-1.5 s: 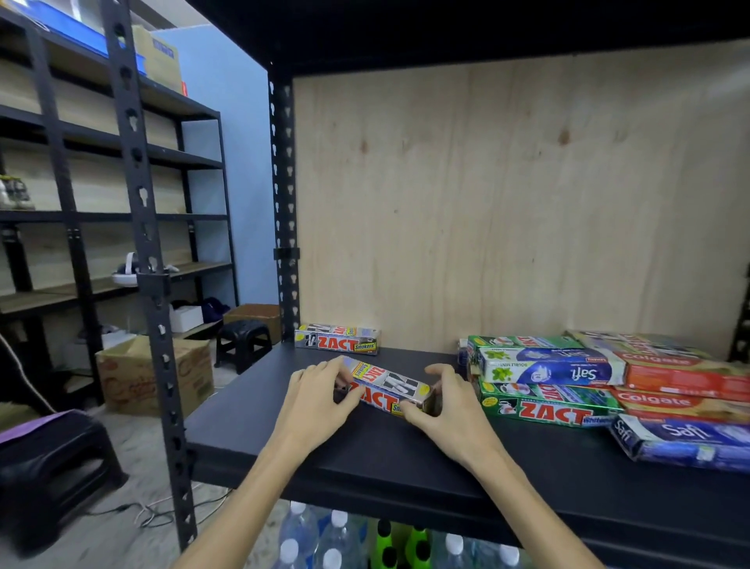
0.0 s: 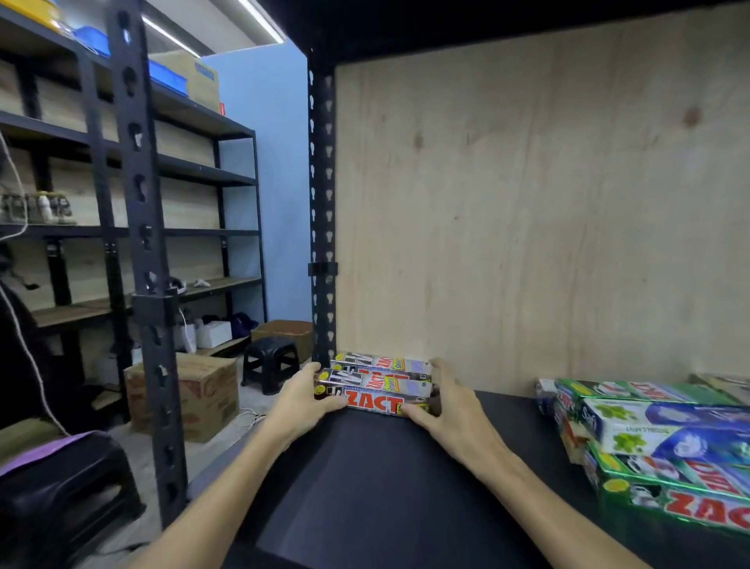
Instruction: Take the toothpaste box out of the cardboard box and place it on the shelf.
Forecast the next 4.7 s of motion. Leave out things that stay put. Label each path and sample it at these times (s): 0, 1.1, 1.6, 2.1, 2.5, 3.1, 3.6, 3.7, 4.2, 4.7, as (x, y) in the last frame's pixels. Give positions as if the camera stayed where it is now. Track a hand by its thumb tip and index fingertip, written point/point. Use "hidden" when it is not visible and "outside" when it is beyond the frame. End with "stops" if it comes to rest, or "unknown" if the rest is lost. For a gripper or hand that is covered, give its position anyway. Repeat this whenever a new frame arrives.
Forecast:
silver Zact toothpaste box: outside outside outside outside outside outside outside outside (698, 409) (473, 493)
left hand: (347, 401)/(319, 364) (388, 407)/(351, 354) (566, 414)/(532, 364) outside/(727, 370) outside/(738, 376) outside/(724, 355) outside/(745, 358) outside (677, 410)/(629, 357) (426, 497)/(395, 430)
right hand: (401, 406)/(423, 362) (420, 407)/(442, 364) (631, 433)/(668, 368) outside outside outside outside outside outside (538, 532)/(570, 516)

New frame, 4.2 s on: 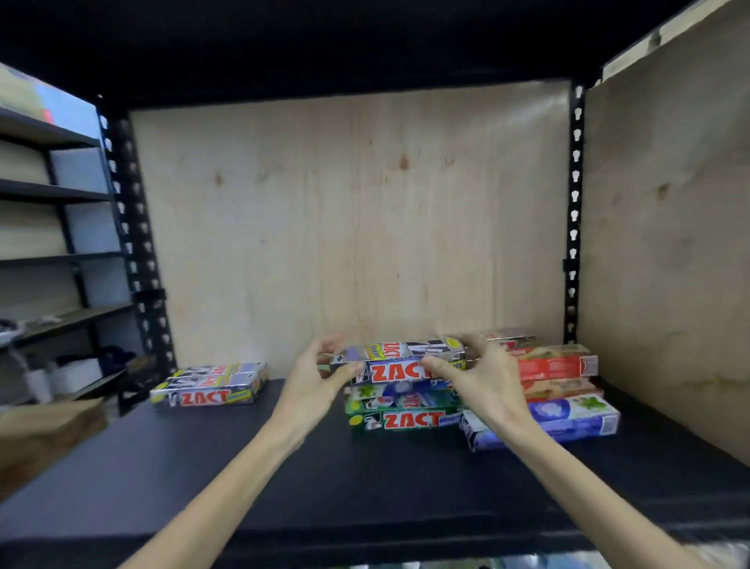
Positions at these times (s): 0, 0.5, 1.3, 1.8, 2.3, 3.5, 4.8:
silver Zact toothpaste box: (398, 360) (260, 450) (210, 459) (203, 432) (205, 404) stops
left hand: (363, 364)/(347, 335) (201, 463)/(182, 421) (179, 465)/(199, 453) (133, 459)/(138, 424) (169, 412)/(149, 392) (170, 416)/(138, 381) (449, 330)/(432, 324)
right hand: (422, 358)/(451, 333) (267, 461)/(301, 447) (205, 445)/(197, 493) (215, 431)/(243, 399) (202, 411)/(238, 377) (209, 414)/(233, 378) (501, 328)/(527, 317)

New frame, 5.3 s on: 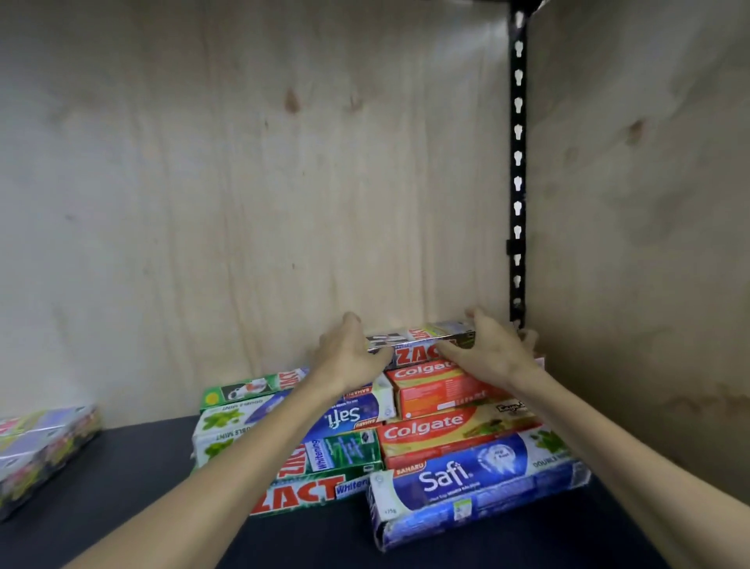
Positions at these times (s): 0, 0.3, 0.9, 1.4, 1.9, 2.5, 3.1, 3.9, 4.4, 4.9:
silver Zact toothpaste box: (420, 345) (397, 315) (134, 452) outside outside outside outside outside stops
left hand: (394, 346)/(361, 328) (356, 317)/(320, 295) outside outside outside outside outside outside (212, 426)/(199, 364) (240, 413)/(229, 358)
right hand: (434, 335)/(464, 313) (429, 314)/(464, 290) (106, 494)/(191, 417) outside outside outside outside (28, 517)/(105, 416) (272, 438)/(318, 342) (299, 436)/(332, 335)

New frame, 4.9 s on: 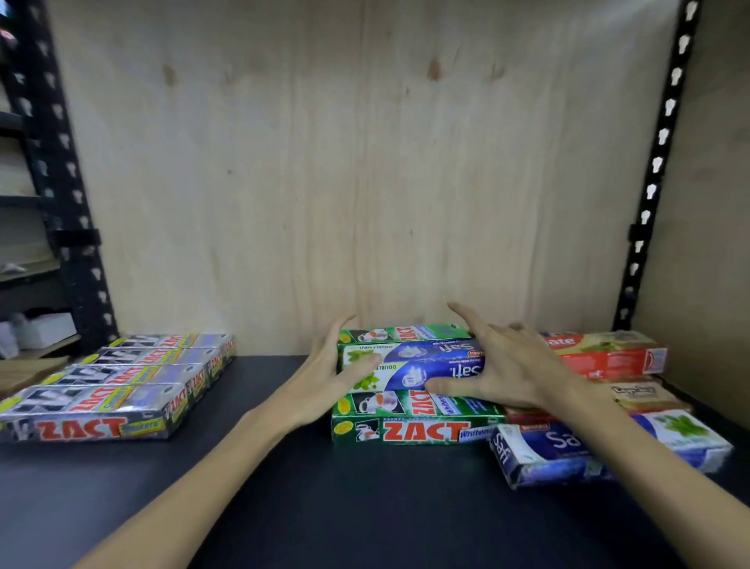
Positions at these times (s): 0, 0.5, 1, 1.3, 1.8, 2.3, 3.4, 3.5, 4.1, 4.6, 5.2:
green Zact toothpaste box: (404, 334) (404, 334) (404, 334) (435, 333) (354, 343) (297, 355) (275, 351) stops
green Zact toothpaste box: (420, 419) (420, 419) (420, 419) (420, 419) (420, 419) (420, 419) (420, 419) (420, 419) (442, 416) (367, 443) (298, 439)
left hand: (379, 355)/(359, 309) (402, 355)/(369, 296) (420, 351)/(383, 296) (380, 330)/(383, 325) (304, 346)/(296, 328) (251, 364)/(237, 339) (254, 357)/(237, 312) (260, 353)/(240, 304) (386, 454)/(377, 392) (317, 460)/(296, 404) (224, 456)/(220, 408)
right hand: (431, 382)/(450, 299) (449, 382)/(470, 292) (461, 369)/(482, 297) (470, 330)/(483, 297) (380, 326)/(401, 298) (317, 355)/(339, 311) (294, 334)/(316, 294) (287, 336)/(311, 291) (464, 443)/(476, 390) (390, 478)/(391, 407) (350, 464)/(371, 391)

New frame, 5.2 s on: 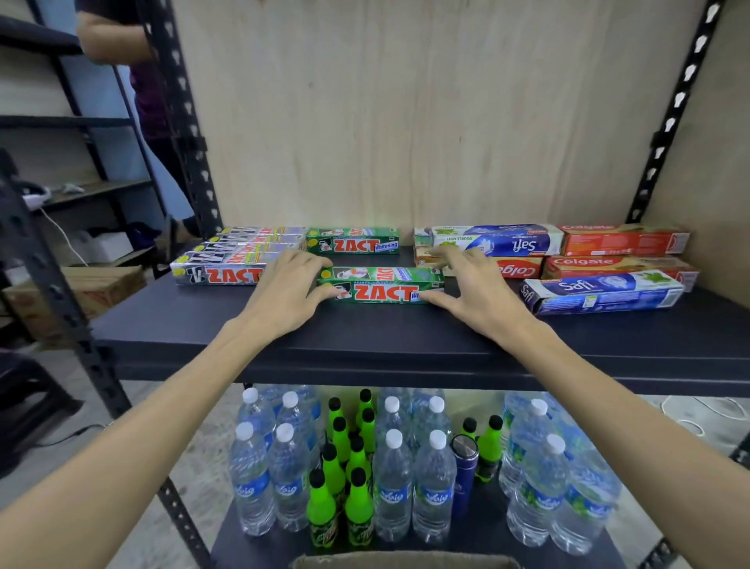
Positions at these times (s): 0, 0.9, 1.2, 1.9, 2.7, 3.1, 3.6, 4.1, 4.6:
green Zact toothpaste box: (381, 285) (354, 253) (353, 250) (353, 249) (346, 241) stops
blue and white Safi toothpaste box: (496, 241) (496, 241) (496, 241) (496, 241) (496, 241) (492, 235) (454, 264) (449, 281) (449, 281)
green Zact toothpaste box: (423, 237) (423, 237) (423, 237) (423, 237) (423, 237) (423, 237) (423, 237) (423, 237) (464, 242)
left hand: (339, 286)/(328, 263) (323, 255)/(310, 234) (323, 251)/(320, 221) (323, 253)/(324, 226) (410, 244)/(396, 215) (456, 237)/(454, 197) (398, 258)/(398, 223) (412, 236)/(405, 225) (440, 235)/(418, 216)
right hand: (422, 292)/(434, 250) (380, 257)/(400, 223) (379, 253)/(396, 221) (379, 252)/(389, 213) (469, 233)/(497, 191) (532, 235)/(543, 200) (496, 270)/(505, 228) (504, 237)/(518, 214) (491, 230)/(519, 211)

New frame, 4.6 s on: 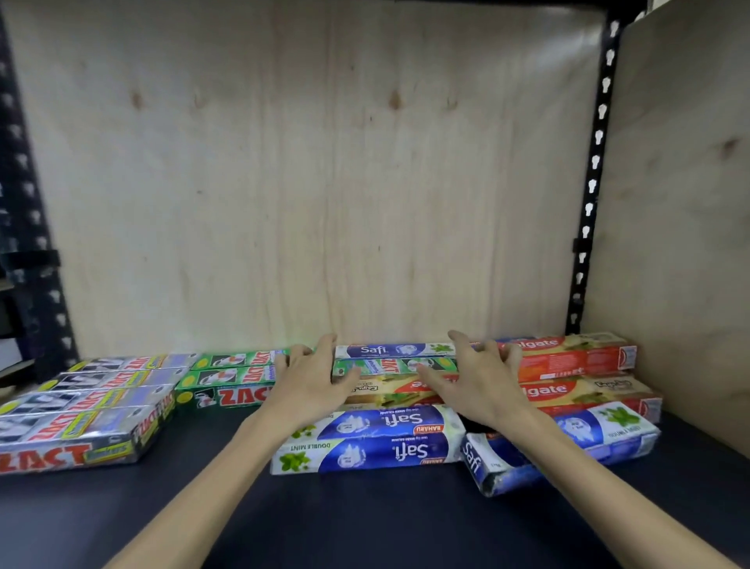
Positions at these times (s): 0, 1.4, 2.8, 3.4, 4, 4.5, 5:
blue and white Safi toothpaste box: (368, 439) (368, 439) (368, 439) (368, 439) (368, 439) (371, 460) (373, 517)
green Zact toothpaste box: (393, 367) outside (160, 412) (181, 417) (127, 432) (82, 488) (82, 488)
left hand: (360, 365)/(335, 336) outside (171, 401)/(177, 365) (185, 413)/(191, 374) (196, 401)/(182, 356) (233, 408)/(239, 388) (278, 410)/(286, 388)
right hand: (421, 357)/(451, 328) outside (252, 406)/(283, 346) (262, 417)/(293, 357) (254, 395)/(288, 361) (282, 357)/(298, 356) (341, 354)/(338, 323)

